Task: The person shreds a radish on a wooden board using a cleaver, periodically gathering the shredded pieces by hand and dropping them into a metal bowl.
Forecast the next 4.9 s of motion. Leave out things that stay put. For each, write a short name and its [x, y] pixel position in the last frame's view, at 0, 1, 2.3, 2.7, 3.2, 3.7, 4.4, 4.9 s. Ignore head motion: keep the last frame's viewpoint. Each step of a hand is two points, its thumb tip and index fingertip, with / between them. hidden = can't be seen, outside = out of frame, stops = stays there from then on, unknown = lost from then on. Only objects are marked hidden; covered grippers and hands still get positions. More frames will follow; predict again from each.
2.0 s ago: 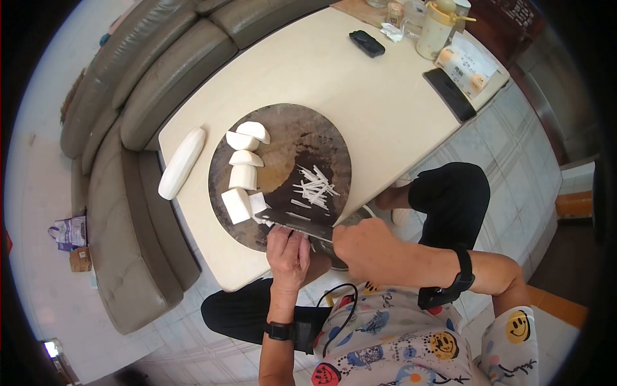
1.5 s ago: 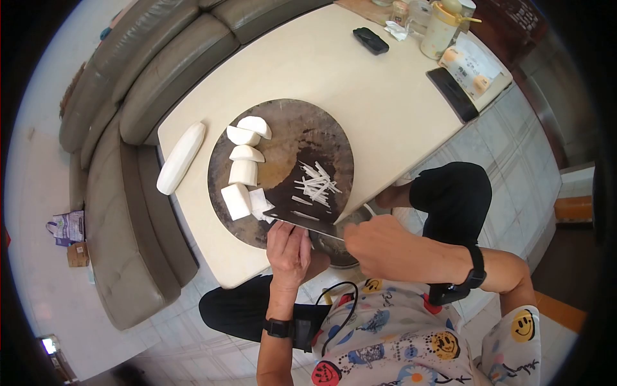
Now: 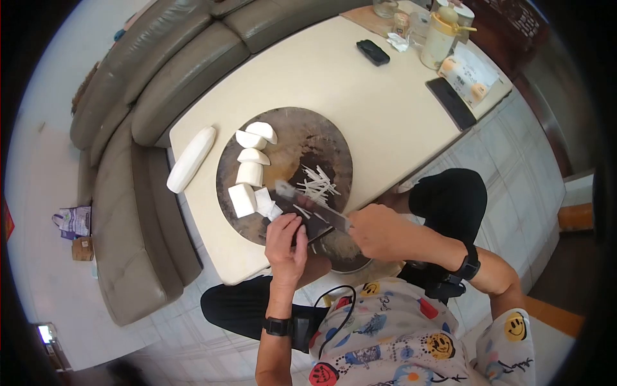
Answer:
steel cleaver with black handle: [312, 206] [324, 190] [343, 208] [361, 223] [396, 245] [388, 245] [396, 226] [397, 226]
bunch of shredded radish: [319, 184] hidden [299, 200] [315, 213] [353, 256] [369, 261] [354, 261] [353, 240]
left hand: [301, 228]/[301, 220] [287, 200]/[281, 188] [311, 197]/[281, 192] [329, 212]/[303, 200] [354, 248]/[343, 233] [375, 255]/[367, 246] [349, 250]/[347, 244] [334, 247]/[330, 243]
right hand: [359, 237]/[364, 236] [360, 216]/[364, 226] [372, 236]/[374, 245] [391, 256]/[399, 266] [424, 282]/[427, 289] [405, 274]/[408, 283] [405, 253]/[404, 258] [404, 251]/[403, 253]

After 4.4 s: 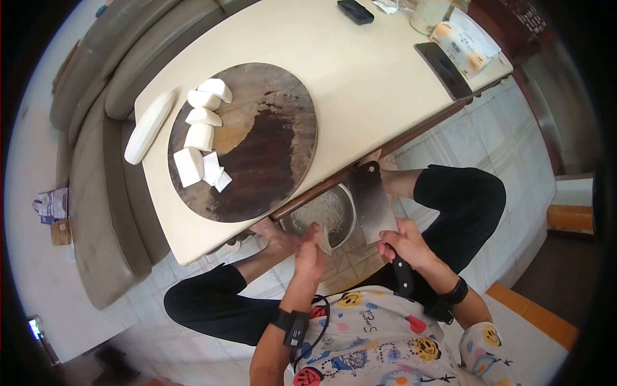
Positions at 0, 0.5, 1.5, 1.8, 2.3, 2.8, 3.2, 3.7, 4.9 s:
bunch of shredded radish: [324, 241] [323, 217] stops
thin square radish slice: [222, 180] [222, 180] [224, 181] [232, 178] [248, 172] [265, 156] [275, 147] stops
thin square radish slice: [211, 164] [211, 164] [211, 164] [209, 157] [219, 162] [219, 162] [219, 162] [230, 158] [264, 157]
left hand: [317, 228]/[317, 221] [301, 224]/[297, 219] [225, 188]/[212, 167] [222, 184]/[219, 161] [247, 191]/[248, 171] [264, 174]/[268, 157] [266, 166]/[258, 149] [235, 170]/[226, 145] [272, 177]/[273, 164]

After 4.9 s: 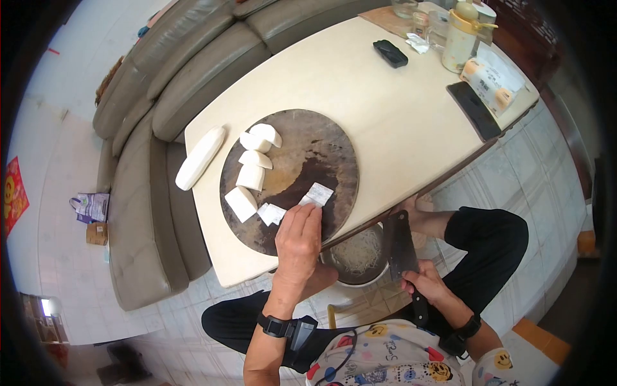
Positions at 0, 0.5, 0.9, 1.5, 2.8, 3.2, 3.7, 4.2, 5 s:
steel cleaver with black handle: [400, 244] [399, 244] [400, 245] [399, 245] [398, 246] [400, 245] [405, 242] [424, 252] [325, 198]
thin square radish slice: [275, 214] [277, 214] [292, 219] [299, 219] [298, 219] [298, 219] [298, 219] hidden hidden
thin square radish slice: [265, 213] [265, 213] [265, 213] [265, 213] [283, 232] [287, 232] [285, 233] hidden hidden
left hand: [317, 221]/[318, 210] [281, 227]/[271, 208] [293, 230]/[288, 216] [301, 231]/[296, 218] [288, 242]/[281, 223] [290, 242]/[282, 223] [291, 240]/[283, 220] [324, 223]/[324, 201] [326, 224]/[322, 204]
right hand: [404, 274]/[403, 278] [402, 274]/[402, 278] [403, 275]/[403, 277] [403, 275]/[403, 278] [403, 274]/[402, 278] [403, 275]/[403, 279] [410, 273]/[409, 278] [449, 295]/[453, 301] [382, 245]/[380, 231]

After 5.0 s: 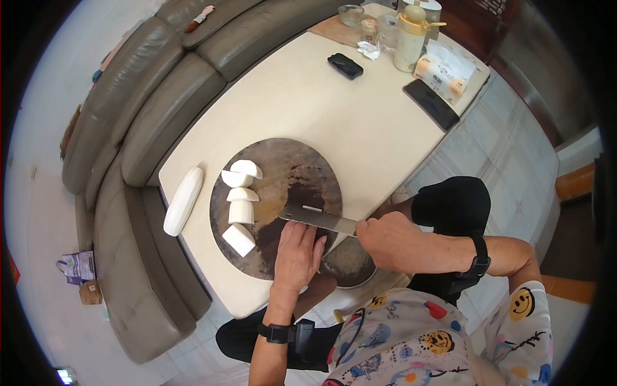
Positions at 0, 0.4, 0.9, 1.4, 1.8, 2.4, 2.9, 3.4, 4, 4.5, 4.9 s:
steel cleaver with black handle: [318, 219] [314, 218] [305, 215] [299, 213] [305, 217] [300, 218] [302, 218] [302, 218] [304, 221] [302, 220] [294, 214]
right hand: [377, 247]/[372, 235] [371, 246]/[367, 236] [360, 245]/[361, 238] [348, 243]/[347, 233] [358, 247]/[356, 238] [347, 248]/[347, 243] [355, 249]/[353, 243] [355, 247]/[354, 241] [356, 249]/[356, 242] [354, 246]/[352, 242] [343, 241]/[342, 237]

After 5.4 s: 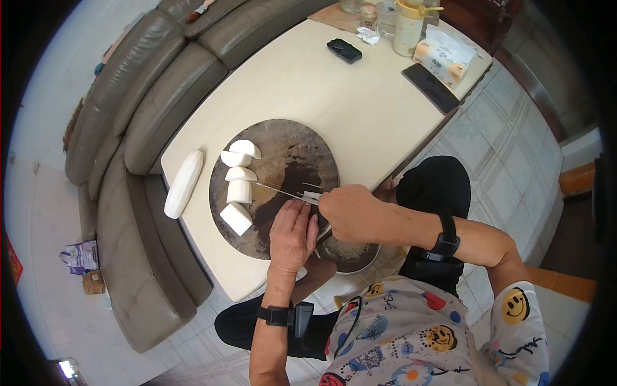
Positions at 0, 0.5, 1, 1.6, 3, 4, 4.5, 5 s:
steel cleaver with black handle: [287, 193] [290, 198] [294, 197] [294, 201] [292, 203] [283, 202] [285, 206] [279, 203]
left hand: [313, 218]/[309, 207] [313, 218]/[307, 206] [312, 218]/[307, 206] [308, 218]/[306, 209] [308, 220]/[306, 212] [300, 227]/[303, 213] stops
right hand: [337, 221]/[334, 212] [341, 225]/[340, 218] [345, 223]/[344, 217] [346, 227]/[345, 220] [343, 229]/[342, 220] [334, 227]/[335, 221] [336, 232]/[334, 224] [326, 229]/[324, 221]

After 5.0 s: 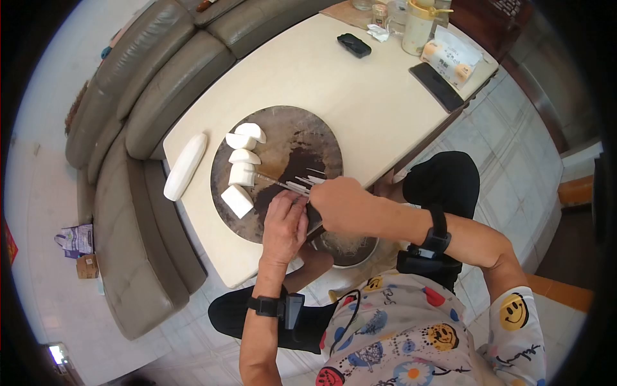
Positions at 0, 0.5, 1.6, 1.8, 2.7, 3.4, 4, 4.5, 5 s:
right hand: [328, 213]/[327, 206] [336, 216]/[335, 208] [337, 219]/[336, 213] [323, 214]/[322, 207] [336, 220]/[336, 214] [331, 222]/[331, 214] [331, 225]/[330, 220] [335, 224]/[333, 219] [336, 218]/[342, 216]

